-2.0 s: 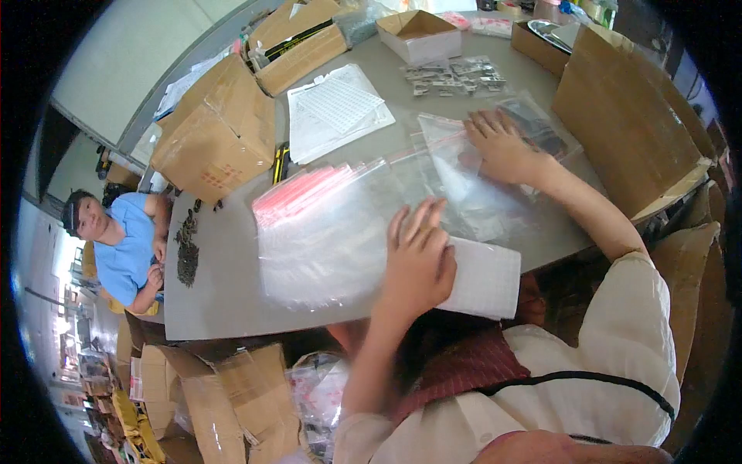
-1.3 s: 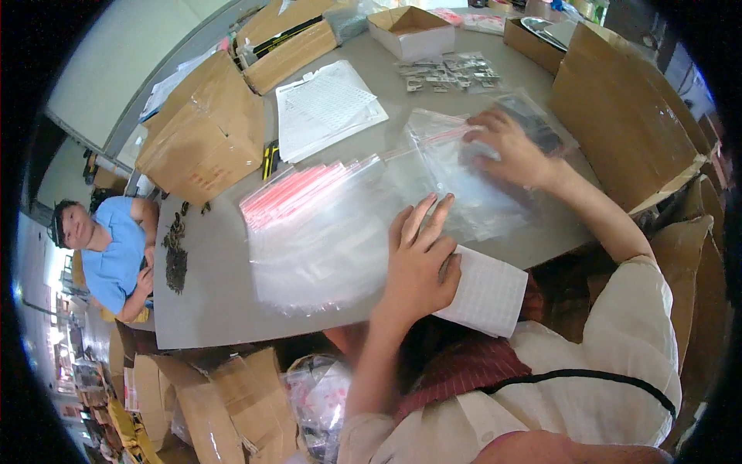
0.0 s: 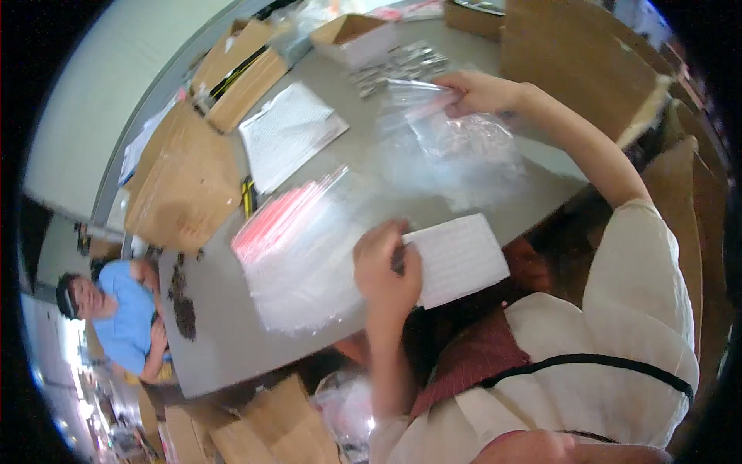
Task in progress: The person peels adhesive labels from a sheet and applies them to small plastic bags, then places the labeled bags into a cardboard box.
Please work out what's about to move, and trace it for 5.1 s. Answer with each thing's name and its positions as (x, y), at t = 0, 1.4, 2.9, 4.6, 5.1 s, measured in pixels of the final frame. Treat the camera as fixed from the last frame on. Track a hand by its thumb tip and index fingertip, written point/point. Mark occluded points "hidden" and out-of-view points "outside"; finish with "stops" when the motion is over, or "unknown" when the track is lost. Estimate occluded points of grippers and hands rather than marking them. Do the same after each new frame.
white label sheet: (456, 260) (429, 272) (411, 245) (419, 198) (417, 214)
bunch of clear zip bags: (452, 142) (599, 34) (570, 22) hidden hidden
left hand: (407, 250)/(403, 225) (387, 268)/(383, 242) (367, 249)/(363, 264) (379, 207)/(377, 211) (385, 215)/(380, 216)
right hand: (451, 115)/(431, 98) outside (574, 10)/(571, 11) unknown

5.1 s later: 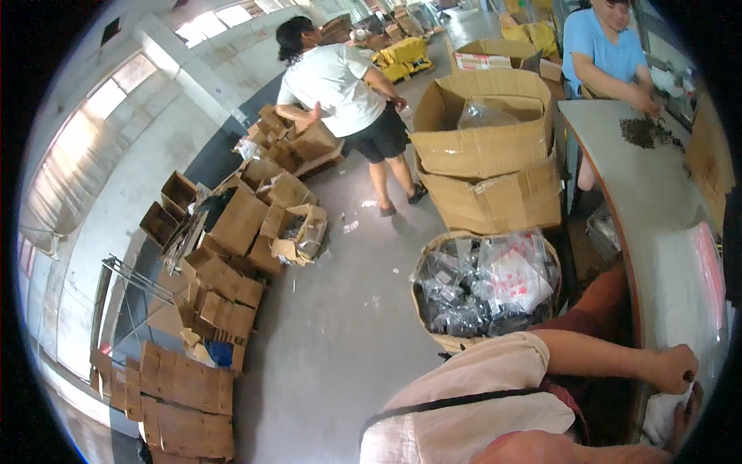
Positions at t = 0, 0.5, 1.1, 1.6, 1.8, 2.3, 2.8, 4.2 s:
white label sheet: (663, 418) (655, 420) (674, 401) (670, 397) (669, 398) (676, 390) (671, 395) (664, 393)
left hand: (679, 390)/(679, 384) (672, 400)/(681, 392) (688, 369)/(688, 359) (680, 368)/(688, 350) (677, 373)/(686, 354) (680, 358)/(685, 347) (681, 364)/(683, 354) (678, 363)/(680, 358)

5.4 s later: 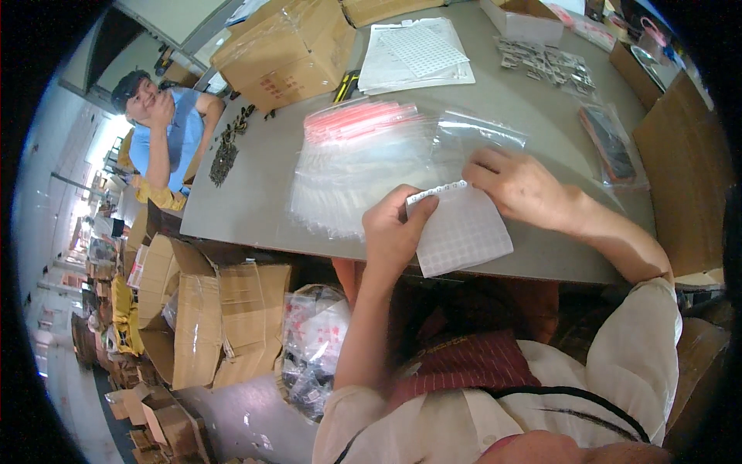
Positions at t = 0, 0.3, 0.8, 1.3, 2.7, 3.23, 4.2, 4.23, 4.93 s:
white label sheet: (461, 229) (465, 231) (477, 249) (482, 252) (488, 258) (468, 233) (449, 230) (449, 230) (445, 220)
bunch of clear zip bags: hidden hidden (476, 185) (506, 184) stops
left hand: (430, 201)/(426, 201) (437, 203)/(430, 199) (460, 223)/(457, 212) (466, 224)/(462, 209) (475, 232)/(472, 221) (445, 208)/(439, 193) (416, 198)/(412, 184) (415, 198)/(411, 184) (405, 194)/(406, 186)
right hand: (493, 187)/(478, 179) (482, 176)/(478, 168) (481, 175)/(487, 170) (434, 162)/(435, 153) (447, 153)/(442, 111) (462, 170)/(452, 151) (436, 179)/(427, 173) (436, 180)/(427, 173) (424, 158)/(421, 157)

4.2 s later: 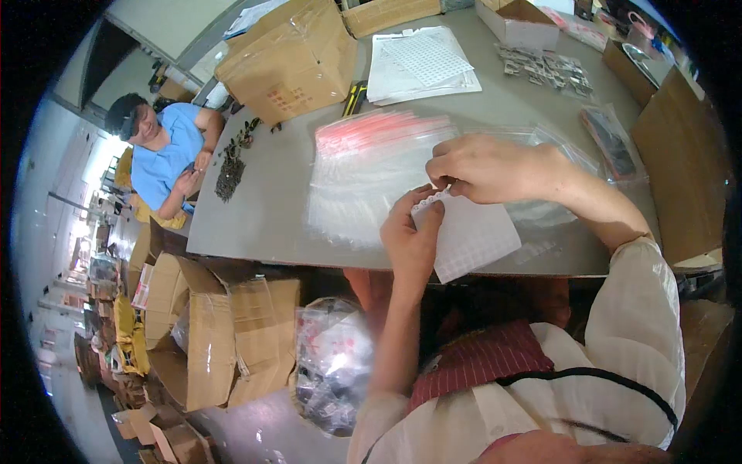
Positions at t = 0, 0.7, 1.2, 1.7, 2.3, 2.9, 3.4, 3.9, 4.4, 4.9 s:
white label sheet: (471, 235) (465, 227) (488, 244) (496, 257) (492, 249) (489, 245) (488, 238) (481, 234) (475, 236) (501, 240)
left hand: (436, 207)/(430, 193) (427, 203)/(425, 195) (456, 219)/(454, 199) (479, 229)/(473, 220) (473, 224)/(463, 214) (464, 218)/(456, 211) (462, 215)/(453, 208) (456, 209)/(442, 196) (439, 200)/(434, 211) (467, 210)/(462, 207)
right hand: (457, 188)/(449, 182) (447, 167)/(444, 167) (497, 159)/(493, 155) (461, 170)/(466, 163) (455, 157)/(450, 151) (499, 131)/(494, 114) (468, 152)/(456, 139) (468, 179)/(462, 159) (456, 194)/(456, 183) (450, 131)/(453, 132)

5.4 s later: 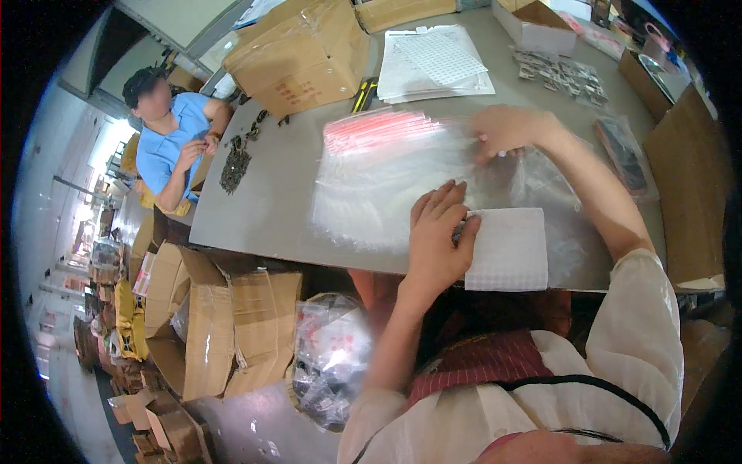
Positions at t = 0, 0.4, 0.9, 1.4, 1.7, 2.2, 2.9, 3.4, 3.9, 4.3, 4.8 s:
white label sheet: (506, 249) (510, 254) (496, 245) (492, 245) (490, 247) (499, 260) (501, 260) (496, 256) (505, 268) (503, 272) (542, 307)
bunch of clear zip bags: (547, 195) (547, 195) (547, 195) (547, 195) (547, 195) (547, 195) (547, 195) (547, 195) (547, 195) (558, 184) (586, 180)
left hand: (474, 220)/(467, 211) (481, 224)/(472, 219) (461, 213)/(457, 195) (454, 212)/(452, 199) (452, 210)/(449, 197) (470, 216)/(469, 211) (470, 219)/(469, 215) (461, 215)/(463, 197) (473, 224)/(470, 221) (472, 230)/(469, 229) (551, 263)/(550, 258)
right hand: (482, 158)/(492, 144) (459, 165)/(453, 156) (518, 164)/(513, 134) (465, 198)/(465, 187) (465, 201)/(462, 192) (450, 166)/(454, 156) (460, 167)/(458, 157) (508, 156)/(502, 143) (498, 133)/(492, 119) (500, 130)/(495, 119) (519, 127)/(536, 124)

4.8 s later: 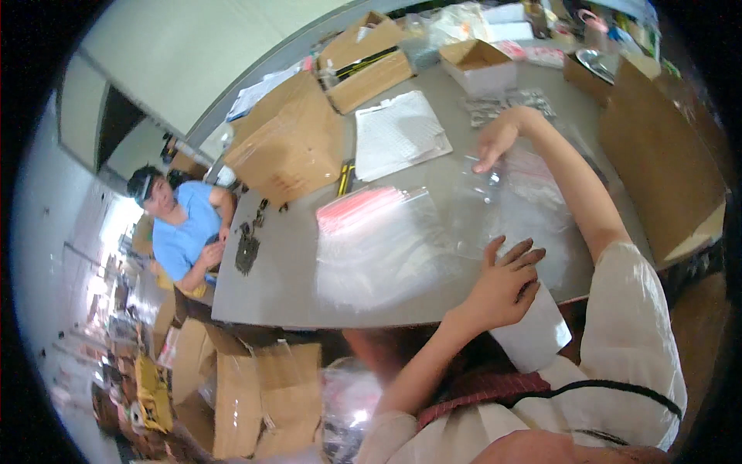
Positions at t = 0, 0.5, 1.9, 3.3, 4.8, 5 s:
white label sheet: (530, 328) (537, 314) (530, 306) (508, 286) (428, 309) (429, 307)
bunch of clear zip bags: (522, 209) (534, 213) (522, 231) hidden hidden hidden
left hand: (529, 287)/(527, 283) (538, 275)/(540, 272) (514, 263)/(512, 260) (472, 272)/(473, 268) (416, 296)/(413, 289) (418, 296)/(414, 288)
right hand: (481, 176)/(499, 167) (560, 155)/(545, 148) (544, 195)/(532, 176) (525, 274)/(526, 251) (452, 276)/(446, 265) (449, 276)/(445, 268)

